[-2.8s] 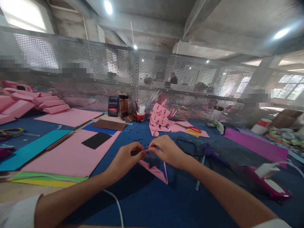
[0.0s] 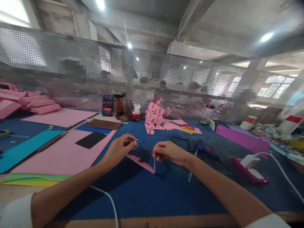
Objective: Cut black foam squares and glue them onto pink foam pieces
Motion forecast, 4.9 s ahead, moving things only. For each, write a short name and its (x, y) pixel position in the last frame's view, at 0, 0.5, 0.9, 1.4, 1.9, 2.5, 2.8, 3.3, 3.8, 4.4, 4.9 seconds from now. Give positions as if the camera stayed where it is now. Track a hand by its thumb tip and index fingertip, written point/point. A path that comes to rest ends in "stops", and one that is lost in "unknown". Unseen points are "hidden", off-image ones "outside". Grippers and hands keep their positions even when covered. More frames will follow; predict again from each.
notched pink foam piece: (144, 165) (150, 165) (142, 154) (137, 141) (136, 140) (138, 138) (137, 137) (138, 138) (139, 137) stops
left hand: (138, 141)/(137, 141) (156, 154)/(152, 153) (153, 155)/(151, 153) (150, 152)/(150, 153) (148, 150)/(149, 151) (148, 151)/(150, 152) (148, 152)/(150, 152) stops

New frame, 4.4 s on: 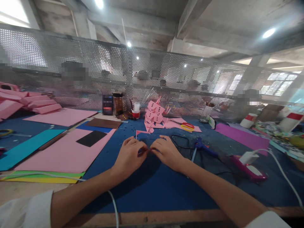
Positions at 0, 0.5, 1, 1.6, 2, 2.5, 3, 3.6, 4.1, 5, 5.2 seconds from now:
notched pink foam piece: (139, 135) (139, 135) (144, 141) (141, 146) (147, 138) (144, 147) (141, 146) (142, 146) (141, 146) (136, 139) (135, 138)
blue hot glue gun: (200, 145) (200, 145) (200, 145) (200, 145) (200, 145) (200, 145) (200, 145) (200, 145) (199, 144) (172, 128) (165, 134)
left hand: (146, 151)/(147, 151) (148, 151)/(148, 152) (143, 143)/(149, 144) (130, 130)/(134, 130) (127, 128)/(131, 126) (131, 134)/(134, 134) (130, 137)/(131, 133) (134, 142)/(138, 139) (133, 142)/(137, 140) (128, 138)/(130, 138) (127, 135)/(129, 137)
right hand: (152, 151)/(151, 151) (152, 151)/(151, 151) (156, 145)/(151, 146) (146, 150)/(149, 151) (156, 142)/(157, 144) (158, 144)/(158, 144) (185, 136)/(184, 135) (203, 147)/(204, 144) (204, 148)/(206, 145) (165, 135)/(164, 131) (158, 139)/(158, 139)

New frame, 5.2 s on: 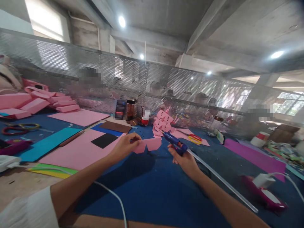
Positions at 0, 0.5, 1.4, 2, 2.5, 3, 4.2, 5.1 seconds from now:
blue hot glue gun: (177, 144) (172, 152) (172, 153) (172, 154) (171, 154) (171, 154) (171, 154) (169, 156)
right hand: (170, 148)/(169, 148) (169, 159)/(170, 161) (168, 159)/(173, 161) (168, 161)/(172, 161) stops

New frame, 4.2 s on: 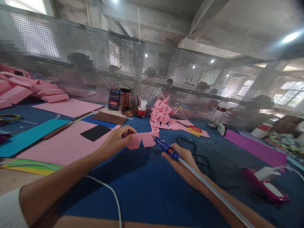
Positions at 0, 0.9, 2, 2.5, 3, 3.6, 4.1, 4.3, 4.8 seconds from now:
notched pink foam piece: (142, 139) (143, 140) (143, 140) (142, 140) (142, 140) (142, 139) (129, 128) (126, 129) (126, 129)
blue hot glue gun: (167, 149) (165, 151) (165, 150) (165, 150) (165, 150) (169, 148) (168, 136) (166, 136) (164, 140)
left hand: (135, 135)/(136, 135) (136, 136)/(137, 136) (136, 135)/(137, 136) (136, 135)/(138, 136) (136, 135)/(137, 136) (135, 134)/(137, 135) (124, 126)/(124, 126) (121, 125)/(120, 125) (122, 126)/(120, 127)
right hand: (164, 155)/(169, 154) (163, 156)/(167, 155) (164, 155)/(170, 156) (164, 155)/(170, 157) (164, 155)/(170, 156) (163, 155)/(166, 156) (163, 145)/(164, 146) (161, 143)/(163, 145) (161, 144)/(163, 148)

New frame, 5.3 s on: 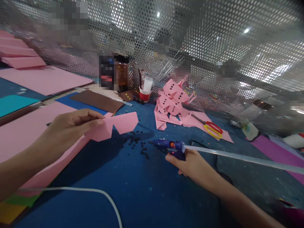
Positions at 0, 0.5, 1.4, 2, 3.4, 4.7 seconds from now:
notched pink foam piece: (113, 125) (114, 126) (122, 149) (122, 155) (123, 156) (124, 153)
blue hot glue gun: (171, 146) (174, 145) (172, 181) (168, 187) (166, 186) (166, 181)
tiny black foam square: hidden (150, 139) (139, 149) (139, 152) (138, 153) (138, 149)
left hand: (102, 121)/(104, 121) (106, 122)/(106, 123) (108, 146)/(114, 140) (108, 148)/(114, 146) (109, 148)/(115, 146) (108, 146)/(114, 142)
right hand: (167, 155)/(167, 155) (167, 154)/(168, 153) (176, 193)/(169, 181) (179, 195)/(167, 183) (173, 194)/(166, 184) (176, 192)/(169, 183)

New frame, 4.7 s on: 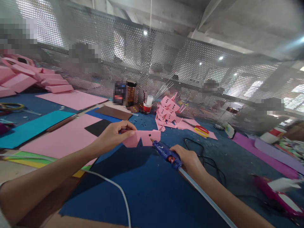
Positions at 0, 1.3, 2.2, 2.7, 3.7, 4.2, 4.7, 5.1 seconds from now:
notched pink foam piece: (142, 137) (142, 138) (141, 137) (141, 137) (133, 124) (125, 119) (125, 120) (126, 121)
blue hot glue gun: (168, 155) (168, 155) (168, 155) (168, 155) (176, 143) (170, 138) (166, 137) (165, 137)
tiny black foam square: (150, 135) (150, 135) (150, 135) (150, 135) (140, 121) (131, 114) (131, 116) (132, 118)
left hand: (134, 132)/(135, 132) (134, 132)/(135, 132) (134, 132)/(135, 132) (134, 132)/(135, 132) (126, 121)/(127, 121) (118, 116)/(119, 116) (119, 118)/(119, 118) unknown
right hand: (174, 160)/(169, 155) (175, 160)/(172, 157) (176, 160)/(173, 158) (176, 161)/(173, 158) (170, 152)/(171, 153) (167, 146)/(169, 148) (164, 143)/(167, 147) (164, 143)/(165, 146)

